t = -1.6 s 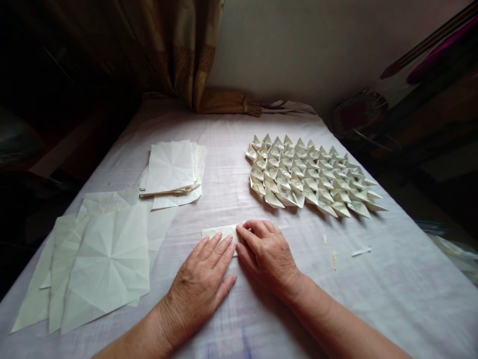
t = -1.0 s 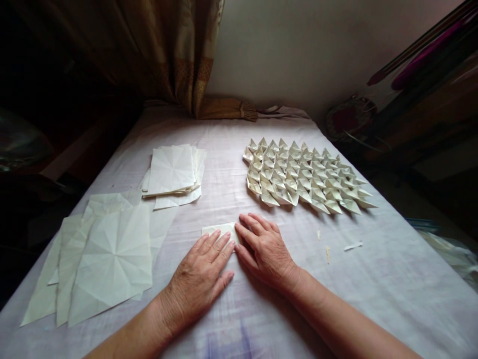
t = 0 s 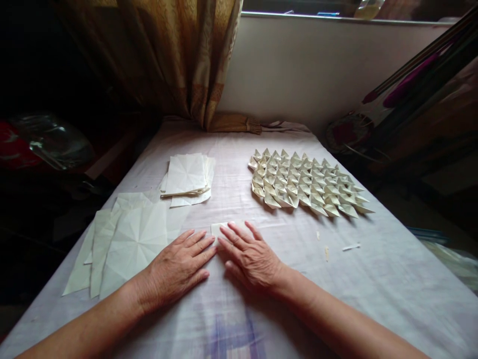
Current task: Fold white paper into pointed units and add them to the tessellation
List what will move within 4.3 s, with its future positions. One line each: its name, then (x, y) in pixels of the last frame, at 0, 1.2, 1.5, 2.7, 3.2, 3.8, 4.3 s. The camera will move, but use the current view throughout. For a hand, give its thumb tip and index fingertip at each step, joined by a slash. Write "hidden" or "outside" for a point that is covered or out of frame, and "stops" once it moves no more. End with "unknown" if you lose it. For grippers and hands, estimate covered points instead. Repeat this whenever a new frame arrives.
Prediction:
small folded white paper: (223, 232) (234, 235) (239, 237) (230, 235) stops
left hand: (209, 271)/(218, 250) (229, 249)/(223, 242) (232, 242)/(232, 247) (219, 245)/(219, 248) (220, 242)/(218, 249) (221, 239)/(225, 236) (223, 247)/(229, 237)
right hand: (229, 263)/(219, 238) (241, 246)/(237, 225) (242, 248)/(238, 225) (240, 236)/(240, 240) (237, 234)/(243, 241) (235, 229)/(242, 238) (235, 229)/(242, 238)

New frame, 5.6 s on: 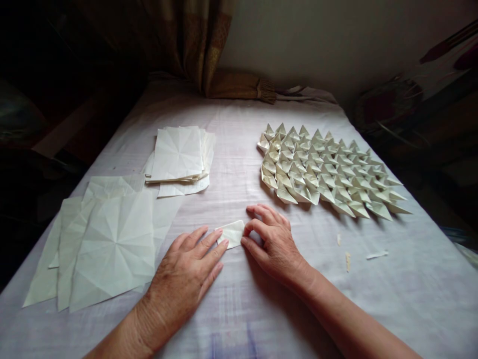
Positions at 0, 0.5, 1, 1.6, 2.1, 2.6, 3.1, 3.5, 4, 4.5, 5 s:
left hand: (219, 260)/(230, 245) (211, 264)/(226, 253) (221, 266)/(232, 248) (216, 276)/(223, 251) (216, 271)/(222, 253) (210, 268)/(220, 253) (217, 241)/(215, 232) (233, 251)/(234, 253) (230, 251)/(236, 250) (231, 253)/(235, 252) (221, 255)/(229, 252)
right hand: (245, 238)/(244, 237) (245, 238)/(245, 237) (245, 238)/(246, 238) (244, 238)/(246, 238) (237, 241)/(245, 238) (249, 236)/(252, 235) (248, 238)/(246, 220) (248, 242)/(239, 244) (254, 244)/(244, 245) (250, 252)/(243, 250) (250, 246)/(245, 250)

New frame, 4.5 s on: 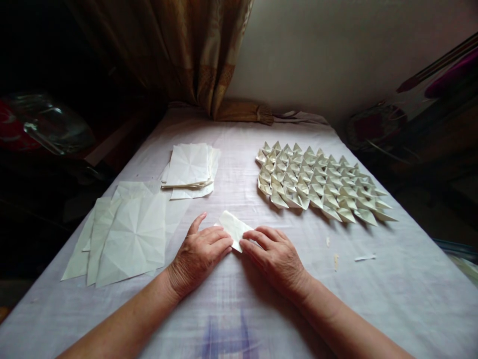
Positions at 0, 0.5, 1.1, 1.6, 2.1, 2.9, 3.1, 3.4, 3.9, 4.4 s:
left hand: (229, 244)/(233, 245) (221, 246)/(228, 245) (219, 246)/(228, 242) (219, 245)/(231, 240) (220, 245)/(231, 240) (221, 244)/(233, 238) (222, 244)/(233, 239) (220, 244)/(233, 239) (220, 245)/(234, 240) (216, 236)/(223, 231)
right hand: (246, 245)/(241, 244) (246, 240)/(242, 244) (242, 230)/(243, 236) (242, 229)/(243, 235) (241, 229)/(243, 235) (240, 230)/(243, 235) (236, 234)/(241, 230) (248, 233)/(251, 229) (248, 240)/(240, 236) (241, 244)/(234, 239)

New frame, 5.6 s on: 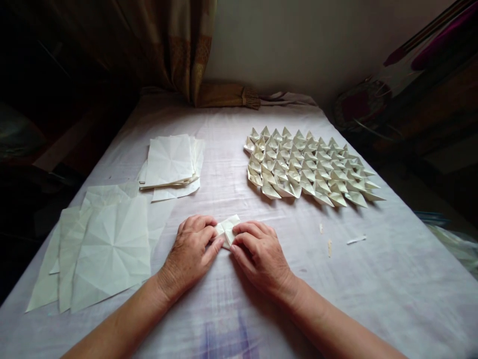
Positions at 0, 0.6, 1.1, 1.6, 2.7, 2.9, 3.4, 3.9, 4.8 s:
left hand: (220, 238)/(216, 246) (219, 236)/(218, 243) (220, 236)/(216, 244) (219, 236)/(216, 244) (218, 235)/(215, 242) (218, 236)/(215, 240) (211, 235)/(209, 239) (207, 235)/(205, 238) (212, 240)/(217, 237)
right hand: (233, 245)/(234, 249) (238, 248)/(234, 249) (234, 245)/(233, 249) (233, 243)/(225, 240) (230, 250)/(221, 241) (229, 252)/(221, 242) (229, 254)/(222, 243) (225, 260)/(217, 246) (239, 261)/(228, 257)

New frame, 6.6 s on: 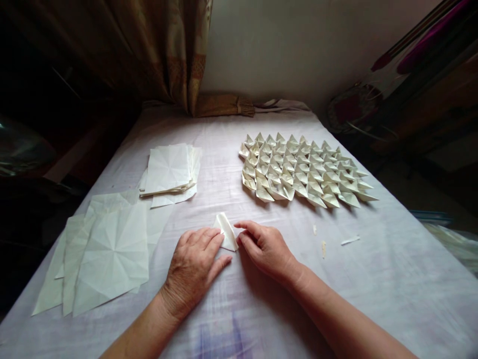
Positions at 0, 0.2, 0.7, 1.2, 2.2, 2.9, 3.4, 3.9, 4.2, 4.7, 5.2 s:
small folded white paper: (226, 233) (226, 233) (226, 235) (217, 248) (215, 249) (214, 248) (220, 248) (221, 246) (224, 240) (223, 240) (219, 237)
left hand: (228, 253)/(225, 237) (234, 255)/(226, 237) (220, 250)/(226, 248) (204, 257)/(214, 258) (203, 248)/(205, 248) (209, 249)/(205, 251) (209, 247)/(207, 243) (213, 245)/(208, 246) (216, 240)/(216, 229) (220, 238)/(215, 241) (207, 236)/(211, 235)
right hand: (242, 237)/(232, 228) (239, 238)/(228, 231) (241, 242)/(228, 229) (228, 252)/(221, 249) (227, 241)/(233, 248) (219, 245)/(226, 243) (235, 242)/(238, 242) (233, 245)/(231, 238) (235, 239)/(233, 243) (225, 249)/(222, 245) (235, 236)/(228, 239)

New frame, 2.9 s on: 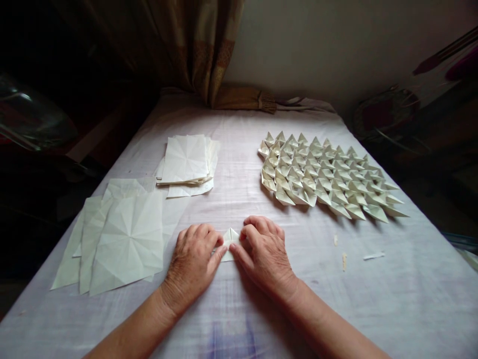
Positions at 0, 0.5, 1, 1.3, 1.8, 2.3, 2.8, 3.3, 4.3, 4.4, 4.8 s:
small folded white paper: (229, 245) (235, 246) (237, 245) (242, 238) (243, 239) (239, 236) stops
left hand: (224, 246)/(220, 247) (224, 243)/(222, 239) (229, 242)/(224, 242) (232, 237)/(234, 226) (240, 237)/(234, 239) (226, 233)/(230, 232) (224, 248)/(228, 249) (221, 242)/(219, 247) (222, 238)/(220, 242) (221, 238)/(219, 243) (221, 239)/(224, 238)
right hand: (235, 242)/(242, 242) (250, 241)/(253, 242) (248, 244)/(247, 237) (254, 239)/(251, 244) (244, 249)/(242, 244) (257, 236)/(249, 239) (250, 249)/(245, 251) (255, 244)/(255, 250) (255, 238)/(258, 249) (255, 238)/(258, 249) (253, 239)/(249, 241)

